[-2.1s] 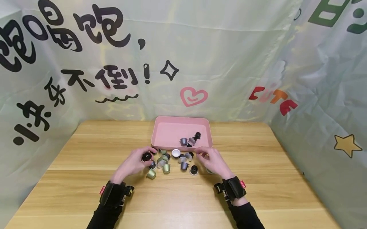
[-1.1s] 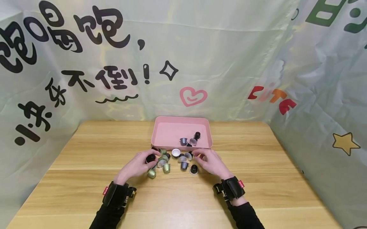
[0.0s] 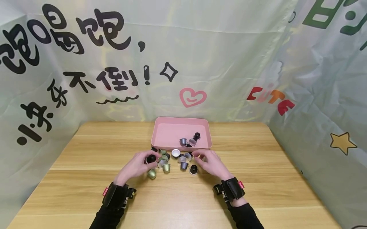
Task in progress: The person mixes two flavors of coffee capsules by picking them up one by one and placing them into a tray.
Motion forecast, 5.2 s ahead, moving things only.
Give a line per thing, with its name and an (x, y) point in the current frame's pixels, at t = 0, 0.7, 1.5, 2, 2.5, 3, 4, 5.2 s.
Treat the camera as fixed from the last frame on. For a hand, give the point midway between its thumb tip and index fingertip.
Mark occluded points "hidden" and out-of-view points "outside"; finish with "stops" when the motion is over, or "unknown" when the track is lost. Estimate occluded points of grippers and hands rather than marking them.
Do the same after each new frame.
black coffee capsule: (151, 159) (151, 152) (160, 131) stops
black coffee capsule: hidden hidden hidden (206, 158) (206, 158) (207, 158) (207, 155) (209, 150)
left hand: (161, 162) (161, 154) (157, 144) (154, 148) stops
right hand: (196, 158) (197, 156) (204, 153) (211, 153) (211, 154) (208, 157) (208, 154) (211, 148)

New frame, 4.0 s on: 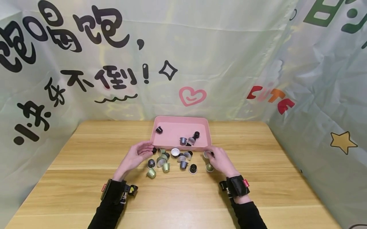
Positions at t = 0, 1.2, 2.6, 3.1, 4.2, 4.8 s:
black coffee capsule: (206, 154) (209, 149) (207, 149) (206, 150) (206, 149) (207, 143)
left hand: (154, 149) (156, 149) (164, 156) (165, 158) (165, 160) (164, 165)
right hand: (207, 153) (211, 147) (208, 146) (207, 147) (208, 146) (208, 139)

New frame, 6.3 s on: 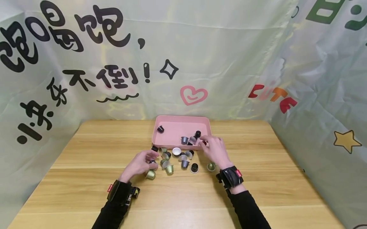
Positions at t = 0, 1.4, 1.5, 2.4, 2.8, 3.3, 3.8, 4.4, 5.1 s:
blue-gray coffee capsule: (153, 163) (153, 158) (153, 158) (153, 156) (152, 155) (148, 152) (145, 151) (151, 142) (166, 132)
left hand: (160, 162) (157, 152) (157, 152) (160, 154) (160, 154) (156, 152) (154, 150) (158, 141) (156, 142)
right hand: (203, 141) (205, 144) (205, 144) (204, 148) (204, 149) (203, 150) (204, 150) (204, 150) (208, 147)

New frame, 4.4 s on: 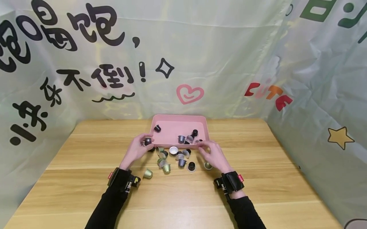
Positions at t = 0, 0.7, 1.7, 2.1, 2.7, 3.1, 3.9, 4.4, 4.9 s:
blue-gray coffee capsule: (147, 142) (163, 131) stops
green-gold coffee capsule: (208, 165) (208, 165) (208, 165) (208, 165) (208, 165) (208, 164) (204, 161) (204, 157) (204, 156)
left hand: (155, 140) (153, 142) (149, 144) (147, 143) (147, 144) (147, 145) (149, 146) (157, 153) (163, 158)
right hand: (201, 148) (205, 146) (206, 157) (206, 157) (209, 158) (209, 167) (207, 163) (206, 159) (206, 158)

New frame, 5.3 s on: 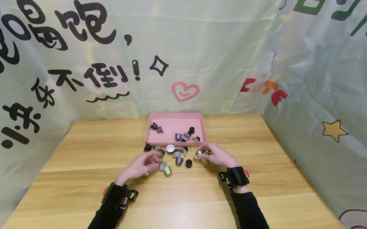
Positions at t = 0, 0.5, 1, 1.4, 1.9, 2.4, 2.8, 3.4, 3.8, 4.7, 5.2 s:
green-gold coffee capsule: (198, 154) (199, 150) (199, 143) (198, 129) stops
green-gold coffee capsule: (146, 174) (146, 174) (146, 174) hidden hidden hidden (144, 170) (144, 168) (143, 165) (143, 150) (147, 139)
left hand: (162, 161) (161, 161) (162, 163) (161, 164) (162, 164) (160, 168) (157, 169) (153, 172) (152, 169) (154, 151) (157, 141)
right hand: (200, 156) (200, 153) (200, 145) (199, 131) (198, 130) (202, 129) (206, 136) (206, 138) (206, 139) stops

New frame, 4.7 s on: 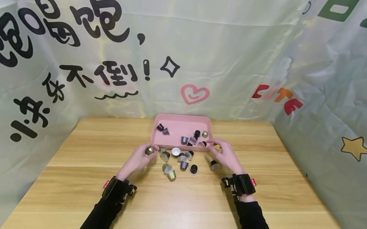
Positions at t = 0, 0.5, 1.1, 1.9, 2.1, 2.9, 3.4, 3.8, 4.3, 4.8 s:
green-gold coffee capsule: (149, 151) (154, 141) (160, 132) (167, 128) (168, 129) (167, 135) (169, 136) (168, 140) stops
left hand: (160, 153) (164, 143) (168, 133) (173, 130) (174, 131) (173, 136) (173, 136) (168, 136) (162, 150) (161, 152)
right hand: (211, 145) (211, 145) (210, 146) (210, 146) (210, 147) (209, 147) (210, 147) (215, 146) (222, 162) (220, 171)

